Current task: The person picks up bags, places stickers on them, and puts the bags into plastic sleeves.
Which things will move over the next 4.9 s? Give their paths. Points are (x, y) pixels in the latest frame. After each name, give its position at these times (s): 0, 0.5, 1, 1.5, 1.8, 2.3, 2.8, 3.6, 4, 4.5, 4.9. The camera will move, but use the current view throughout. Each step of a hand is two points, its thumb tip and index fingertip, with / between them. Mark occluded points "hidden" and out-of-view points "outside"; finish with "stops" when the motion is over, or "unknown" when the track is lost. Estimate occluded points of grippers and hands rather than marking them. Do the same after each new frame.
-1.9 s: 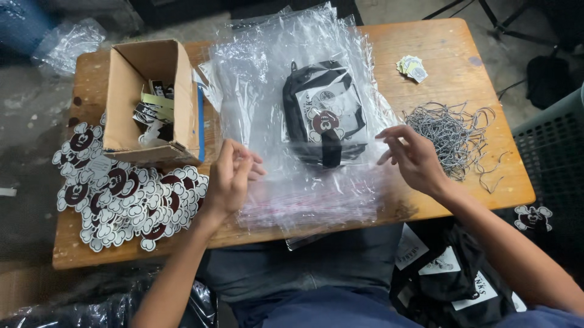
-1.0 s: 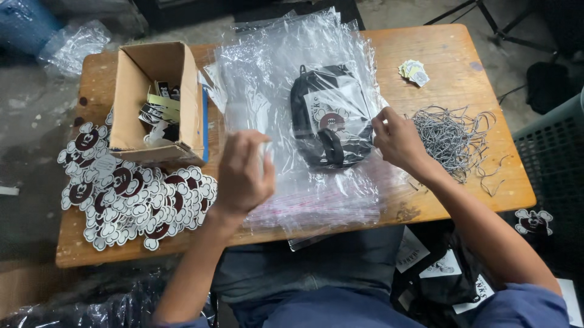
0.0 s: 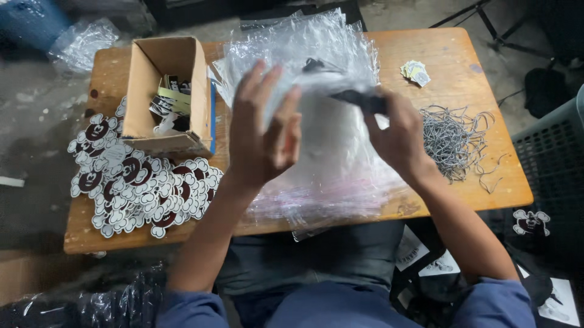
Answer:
black pouch packed in clear plastic: (333, 91) (251, 195) outside (158, 319) (157, 317) (157, 304) stops
black pouch with white Shanks label: hidden hidden hidden hidden hidden hidden (473, 274) (533, 260) (528, 261) (355, 152) (345, 158)
left hand: (298, 113)/(299, 90) (199, 192)/(179, 171) outside outside outside (242, 287)/(245, 284) (419, 251)/(423, 244) (496, 261)/(468, 223) (487, 215)/(465, 191) (305, 121)/(287, 126) (299, 107)/(284, 115)
right hand: (367, 108)/(375, 92) (326, 170)/(315, 156) (190, 291)/(181, 290) (164, 273)/(166, 264) (159, 277)/(163, 263) (275, 275)/(278, 279) (438, 251)/(444, 248) (563, 306)/(571, 319) outside/(536, 326) (432, 221)/(434, 220) (384, 143)/(408, 133)

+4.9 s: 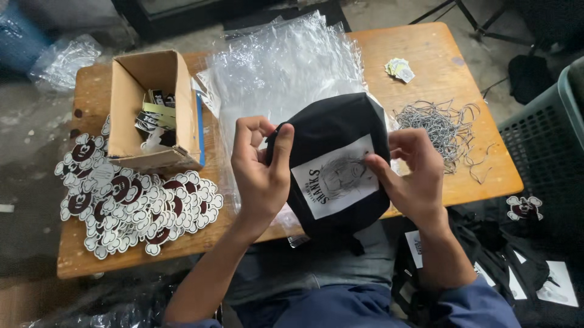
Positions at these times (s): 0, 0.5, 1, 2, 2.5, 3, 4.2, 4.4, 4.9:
black pouch with white Shanks label: (332, 169) (314, 139) (308, 136) (302, 134) stops
skull-and-crossbones sticker tag: hidden hidden hidden hidden hidden hidden (138, 208) (146, 207) (245, 159)
left hand: (280, 125)/(267, 133) (267, 78)/(256, 88) (295, 114)/(287, 102) (341, 137)/(344, 128) (286, 159)/(290, 152) (223, 258)/(230, 252) (198, 271)/(208, 267) (201, 261)/(207, 255) (239, 172)/(238, 157)
right hand: (369, 152)/(392, 141) (344, 100)/(355, 116) (379, 100)/(386, 101) (442, 81)/(440, 78) (445, 52)/(449, 43) (233, 163)/(230, 161) (157, 223)/(156, 204) (175, 211)/(175, 207) (257, 184)/(247, 173)

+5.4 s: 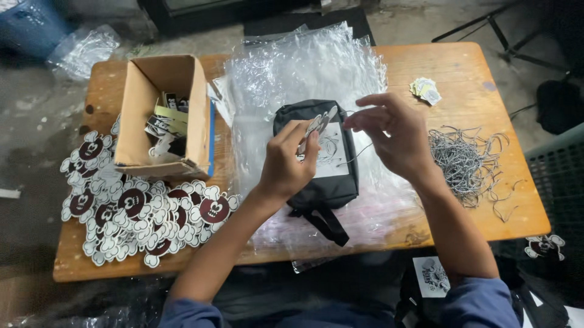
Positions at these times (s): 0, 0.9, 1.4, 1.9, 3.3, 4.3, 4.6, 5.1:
gray tag string: (360, 150) (328, 146) (325, 147) (331, 145) (352, 130) hidden hidden (317, 176)
skull-and-crossbones sticker tag: (318, 126) (320, 151) (349, 157) hidden (326, 136) (347, 177) (346, 175) (343, 172)
left hand: (316, 134)/(321, 125) (319, 156)/(323, 155) (317, 155)/(326, 146) (311, 155)/(323, 146) (305, 173)/(320, 154) (317, 172)/(320, 170) (317, 172)/(304, 185) (310, 170)/(312, 181)
right hand: (356, 121)/(351, 105) (338, 146)/(337, 143) (332, 148)/(332, 140) (341, 141)/(334, 139) (364, 118)/(365, 117) (330, 185)/(332, 182) (327, 182)/(329, 177) (325, 178)/(324, 175)

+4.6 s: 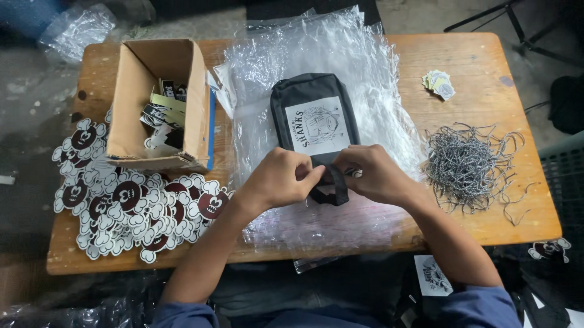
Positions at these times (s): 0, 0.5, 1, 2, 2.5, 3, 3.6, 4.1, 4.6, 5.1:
gray tag string: hidden (323, 173) (322, 171) (329, 156) (330, 150) (324, 148) (323, 151) (326, 159) (325, 161) (326, 155)
skull-and-crossbones sticker tag: (354, 172) (350, 169) (357, 175) (353, 170) (349, 167) hidden hidden hidden hidden (344, 164)
left hand: (323, 169)/(309, 182) (316, 167)/(318, 178) (307, 156)/(309, 166) (318, 153)/(322, 149) (320, 152)/(326, 149) (322, 150)/(319, 143) (321, 152)/(317, 145) (321, 160)/(324, 151) (320, 159)/(331, 153) (317, 153)/(320, 157)
right hand: (333, 179)/(336, 174) (332, 175)/(331, 172) (354, 148)/(341, 148) (340, 152)/(331, 141) (334, 140)/(327, 137) (327, 147)/(321, 138) (325, 153)/(322, 146) (328, 156)/(324, 155) (329, 156)/(326, 156) (333, 153)/(334, 152)

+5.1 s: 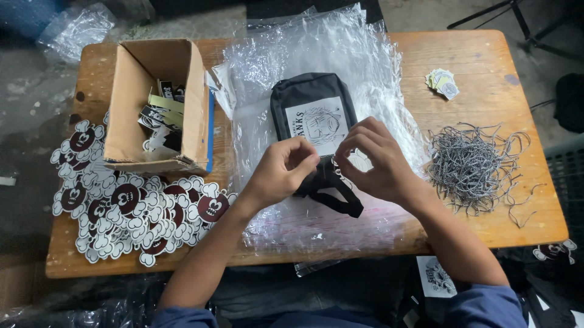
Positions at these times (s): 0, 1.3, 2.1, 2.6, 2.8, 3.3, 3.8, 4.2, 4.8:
skull-and-crossbones sticker tag: (345, 168) hidden hidden hidden hidden hidden (358, 174) (355, 165) (326, 132)
left hand: (318, 156)/(320, 160) (324, 163)/(327, 164) (324, 157)/(331, 161) (324, 157)/(327, 158) (324, 158)/(325, 159) (322, 162)/(320, 166) (317, 163)/(315, 167) (313, 165)/(315, 166) (292, 142)/(279, 125)
right hand: (334, 156)/(335, 155) (329, 161)/(328, 168) (333, 161)/(328, 157) (333, 155)/(330, 150) (333, 155)/(328, 152) (337, 157)/(335, 159) (360, 197)/(352, 154) (363, 157)/(356, 155) (355, 128)/(357, 91)

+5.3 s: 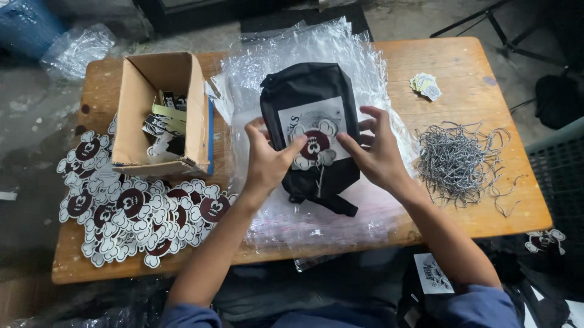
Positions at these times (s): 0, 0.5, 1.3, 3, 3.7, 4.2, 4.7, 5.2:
black pouch with white Shanks label: (310, 129) (339, 151) (389, 184) (423, 229) (373, 204) (350, 147) (339, 112) (340, 114)
gray tag string: (320, 180) (347, 191) (409, 201) (472, 248) (379, 220) hidden hidden hidden
skull-and-crossbones sticker tag: (315, 144) (333, 145) (377, 179) (419, 229) (353, 197) (338, 138) (330, 103) (331, 109)
left hand: (304, 138)/(269, 122) (328, 126)/(315, 140) (324, 208)/(322, 193) (332, 161)/(327, 166) (352, 158)/(344, 162) (361, 160)/(352, 165) (359, 192)/(352, 186) (289, 226)/(303, 209)
right hand: (339, 138)/(361, 112) (376, 212)/(387, 161) (424, 216)/(428, 210) (486, 280)/(499, 262) (403, 236)/(404, 230) (371, 176)/(371, 175) (354, 144)/(347, 137) (353, 159)/(374, 157)

